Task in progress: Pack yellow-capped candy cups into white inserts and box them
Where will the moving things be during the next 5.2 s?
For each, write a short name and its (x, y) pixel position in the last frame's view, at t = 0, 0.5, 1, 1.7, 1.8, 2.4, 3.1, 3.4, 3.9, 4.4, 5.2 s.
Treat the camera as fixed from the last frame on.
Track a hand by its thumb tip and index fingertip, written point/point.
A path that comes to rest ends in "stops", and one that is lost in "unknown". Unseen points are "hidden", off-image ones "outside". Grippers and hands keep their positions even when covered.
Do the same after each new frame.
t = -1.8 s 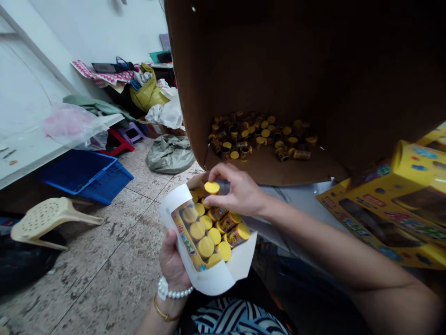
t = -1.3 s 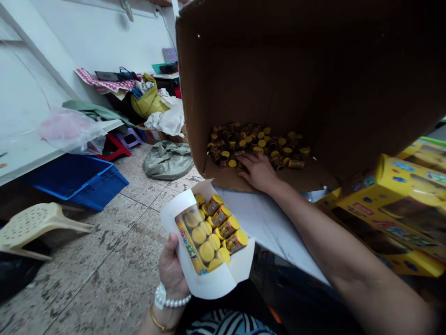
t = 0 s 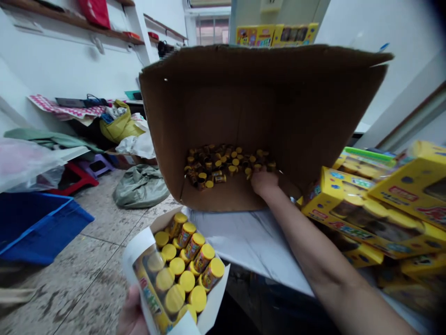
yellow windowed candy box with white interior: (178, 274) (176, 276) (167, 267) (167, 276) (161, 276) (158, 281) (144, 300) (156, 295) (167, 281) (155, 279) (178, 281)
yellow-capped candy cup: (185, 234) (183, 235) (169, 228) (172, 233) (166, 232) (164, 238) (150, 248) (159, 245) (170, 238) (162, 235) (183, 239)
yellow-capped candy cup: (177, 224) (174, 225) (158, 219) (161, 224) (155, 224) (152, 229) (136, 238) (146, 235) (159, 230) (150, 226) (173, 230)
yellow-capped candy cup: hidden hidden (187, 251) (180, 271) (177, 268) (180, 282) hidden hidden hidden hidden hidden
yellow-capped candy cup: hidden hidden hidden hidden hidden hidden hidden (218, 192) (201, 206) (180, 261) hidden
left hand: (141, 285)/(149, 272) (143, 283)/(152, 269) (123, 292)/(134, 270) (130, 287)/(146, 252) (124, 289)/(136, 260) (116, 302)/(130, 263) (96, 325)/(95, 307) (107, 315)/(112, 287) (126, 300)/(132, 280) (114, 305)/(112, 291) (137, 295)/(146, 271)
right hand: (256, 175)/(255, 172) (242, 194)/(237, 185) (193, 259)/(184, 250) (188, 275)/(179, 270) (189, 276)/(172, 273) (187, 290)/(179, 282) (193, 212)/(185, 209) (215, 194)/(216, 186) (201, 214)/(190, 200) (184, 254)/(188, 241) (209, 197)/(208, 189)

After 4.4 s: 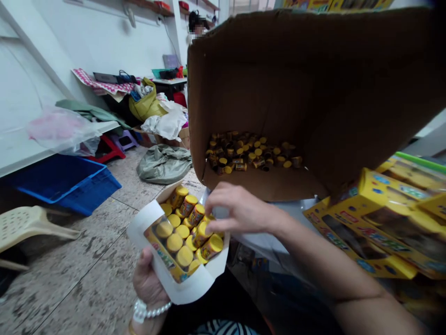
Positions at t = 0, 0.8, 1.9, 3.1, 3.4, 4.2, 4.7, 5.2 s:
yellow windowed candy box with white interior: (181, 240) (201, 246) (195, 248) (201, 250) (199, 250) (199, 242) (182, 232) (164, 240)
yellow-capped candy cup: (188, 206) (207, 213) (200, 212) hidden hidden hidden hidden hidden
yellow-capped candy cup: (178, 196) (199, 203) (191, 202) hidden hidden hidden hidden hidden
yellow-capped candy cup: hidden hidden (218, 192) (203, 221) (200, 221) (193, 203) (178, 194) (162, 194)
yellow-capped candy cup: hidden hidden hidden hidden hidden hidden (199, 227) (181, 246)
left hand: (150, 252)/(150, 241) (168, 249)/(176, 231) (161, 252)/(168, 238) (171, 250)/(181, 235) (169, 252)/(179, 236) (169, 241)/(182, 227) (151, 237)/(163, 215) (140, 243)/(148, 226)
right hand: (207, 225)/(210, 215) (230, 181)/(230, 173) (222, 193)/(213, 180) (233, 180)/(232, 170) (231, 180)/(230, 172) (242, 171)/(242, 168) (208, 232)/(210, 221) (185, 258)/(183, 247)

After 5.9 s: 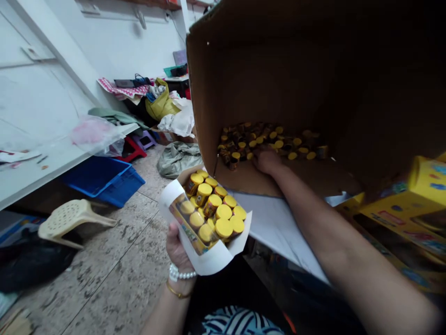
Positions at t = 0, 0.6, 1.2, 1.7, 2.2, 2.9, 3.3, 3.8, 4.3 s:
yellow windowed candy box with white interior: (206, 219) (200, 215) (197, 223) (209, 223) (201, 225) (199, 228) (194, 229) (200, 230) (201, 230)
yellow-capped candy cup: (223, 229) (220, 231) (211, 228) (223, 226) (214, 226) (211, 232) hidden hidden hidden
yellow-capped candy cup: hidden (240, 144) (222, 245) (234, 242) (225, 243) (221, 248) (221, 248) (222, 254) (224, 254)
yellow-capped candy cup: hidden hidden hidden hidden (246, 153) (244, 150) (196, 214) (202, 222) (203, 221)
left hand: (175, 225)/(180, 209) (164, 225)/(169, 214) (165, 225)/(170, 212) (181, 225)/(190, 208) (172, 227)/(180, 212) (168, 232)/(178, 209) (166, 234)/(174, 216) (168, 235)/(180, 216) (168, 234)/(181, 216)
right hand: (252, 158)/(252, 155) (240, 150)/(236, 142) (215, 197)/(202, 192) (245, 162)/(241, 160) (248, 160)/(239, 153) (241, 160)/(242, 151) (198, 225)/(192, 218) (234, 171)/(230, 165) (214, 184)/(208, 170)

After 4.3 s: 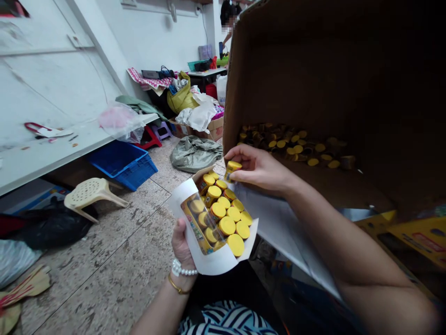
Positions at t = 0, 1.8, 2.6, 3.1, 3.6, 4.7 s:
yellow windowed candy box with white interior: (215, 220) (210, 229) (221, 244) (232, 233) (308, 237) (306, 250)
yellow-capped candy cup: (236, 246) (227, 258) (241, 273) (262, 263) (359, 260) (355, 275)
yellow-capped candy cup: (217, 211) (211, 220) hidden hidden hidden hidden
yellow-capped candy cup: hidden hidden (201, 195) (212, 184) (275, 213) (268, 233)
left hand: (184, 218)/(198, 203) (178, 226)/(195, 212) (182, 233)/(203, 215) (192, 228)/(212, 215) (281, 263)/(287, 268) (251, 265)/(262, 213)
right hand: (232, 177)/(228, 163) (261, 167)/(260, 166) (201, 204)/(202, 195) (295, 268)/(270, 200) (400, 224)/(348, 202) outside/(353, 243)

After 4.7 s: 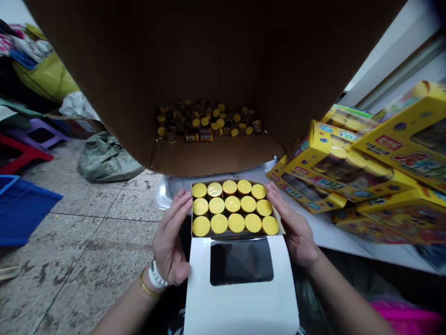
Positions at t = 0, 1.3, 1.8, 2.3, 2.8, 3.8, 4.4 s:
yellow windowed candy box with white interior: (236, 223) (235, 208) (236, 209) (238, 207) (238, 205) (239, 210) (237, 202)
left hand: (184, 277)/(192, 207) (201, 210)/(187, 188) (232, 215)/(206, 176) (231, 218)/(215, 185) (231, 225)/(217, 192) (227, 223)/(225, 186) (227, 200)/(218, 180)
right hand: (313, 258)/(267, 197) (270, 210)/(274, 184) (250, 206)/(251, 173) (253, 214)/(254, 182) (258, 223)/(248, 185) (253, 214)/(246, 188) (253, 199)/(249, 181)

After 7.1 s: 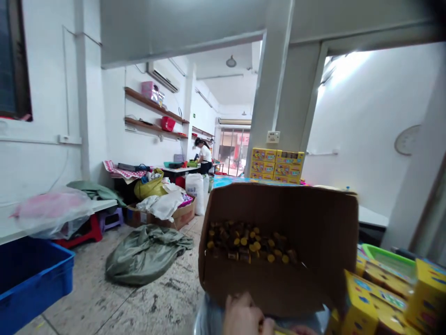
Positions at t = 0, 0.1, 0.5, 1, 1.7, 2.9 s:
yellow windowed candy box with white interior: (284, 331) outside outside outside outside outside
left hand: (265, 322)/(265, 325) (266, 318)/(265, 332) (273, 314)/(267, 334) (269, 317)/(271, 329) (251, 325)/(249, 318) (261, 318)/(255, 322)

